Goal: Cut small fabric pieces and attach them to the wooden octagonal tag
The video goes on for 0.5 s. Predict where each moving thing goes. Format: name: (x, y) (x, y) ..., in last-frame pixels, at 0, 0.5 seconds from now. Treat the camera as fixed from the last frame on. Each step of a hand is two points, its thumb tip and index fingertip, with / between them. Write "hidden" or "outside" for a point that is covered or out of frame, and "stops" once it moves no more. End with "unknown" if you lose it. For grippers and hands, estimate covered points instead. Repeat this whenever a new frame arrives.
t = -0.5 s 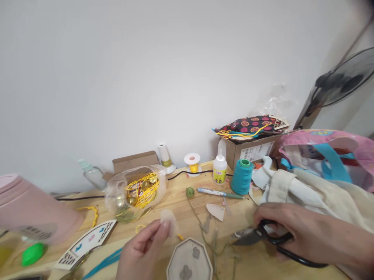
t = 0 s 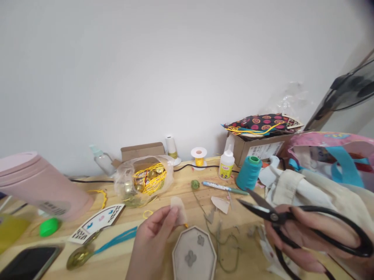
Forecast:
black scissors: (286, 222) (291, 229)
left hand: (178, 209)/(179, 209) (184, 214)/(183, 212)
right hand: (292, 215)/(273, 258) (309, 251)/(282, 256)

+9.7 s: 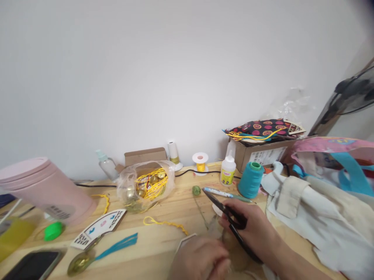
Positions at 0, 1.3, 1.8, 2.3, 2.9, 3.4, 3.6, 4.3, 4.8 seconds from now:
black scissors: (233, 222) (243, 220) (243, 223) (246, 223) (244, 215) (250, 227) (248, 235) (258, 236) (266, 236)
small sheer white fabric piece: hidden (212, 229) (226, 243) (216, 232) (196, 224) (187, 219) (189, 221) (193, 224) (203, 230)
right hand: (224, 219)/(221, 217) (223, 219)/(222, 216) (221, 231)/(223, 221) (226, 228)/(225, 216) (230, 212)/(232, 210) (256, 223)/(243, 227) (258, 230)/(249, 238) unknown

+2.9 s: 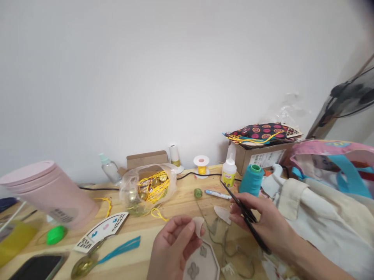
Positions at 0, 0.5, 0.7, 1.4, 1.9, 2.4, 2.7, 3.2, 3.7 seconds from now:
black scissors: (245, 215) (251, 227) (249, 236) (266, 234) (279, 232) stops
small sheer white fabric piece: (199, 226) (190, 222) (192, 224) (195, 226) (205, 231) (210, 238) (213, 239) (219, 244) (217, 245)
small sheer white fabric piece: (222, 214) (222, 214) (222, 214) (222, 214) (222, 214) (222, 214) (223, 209) (209, 225) (211, 233)
left hand: (199, 221)/(191, 221) (193, 220)/(185, 215) (196, 221)/(186, 216) (197, 223)/(189, 214) (209, 228)/(200, 222) (214, 233)/(206, 231) (216, 233)/(209, 234) (219, 241)/(216, 241) (218, 238)/(211, 237)
right hand: (232, 214)/(233, 213) (257, 225)/(244, 229) (259, 232)/(250, 240) unknown

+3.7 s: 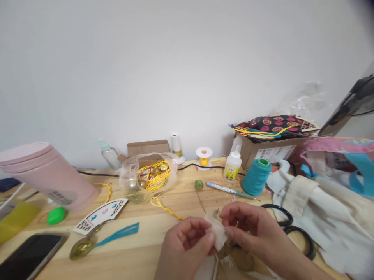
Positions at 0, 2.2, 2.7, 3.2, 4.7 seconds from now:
small sheer white fabric piece: (218, 238) (216, 232) (216, 230) (217, 232) (176, 222)
small sheer white fabric piece: (215, 229) (216, 226) (215, 224) (218, 227) (174, 221)
right hand: (223, 227)/(222, 225) (226, 232)/(218, 224) (222, 227)/(218, 220) (221, 231)/(219, 223) (205, 259)/(198, 258)

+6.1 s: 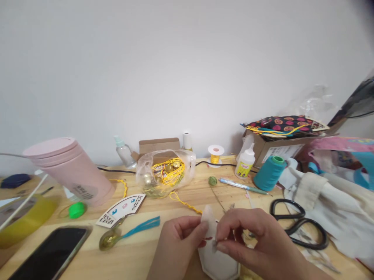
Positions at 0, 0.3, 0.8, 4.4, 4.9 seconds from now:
black scissors: (294, 226) (294, 226) (294, 226) (245, 213) (248, 214)
small sheer white fabric piece: (208, 223) (212, 233) (213, 229) (235, 225) (234, 220)
small sheer white fabric piece: (208, 219) (212, 230) (213, 225) (234, 221) (235, 216)
grey clover-shaped ornament: (215, 246) (212, 231) (214, 230) hidden hidden
left hand: (212, 222)/(218, 223) (218, 228)/(223, 224) (219, 226)/(222, 222) unknown
right hand: (218, 241)/(219, 247) (218, 229)/(212, 227) (223, 227)/(213, 223) (239, 230)/(237, 205) (236, 220)/(239, 203)

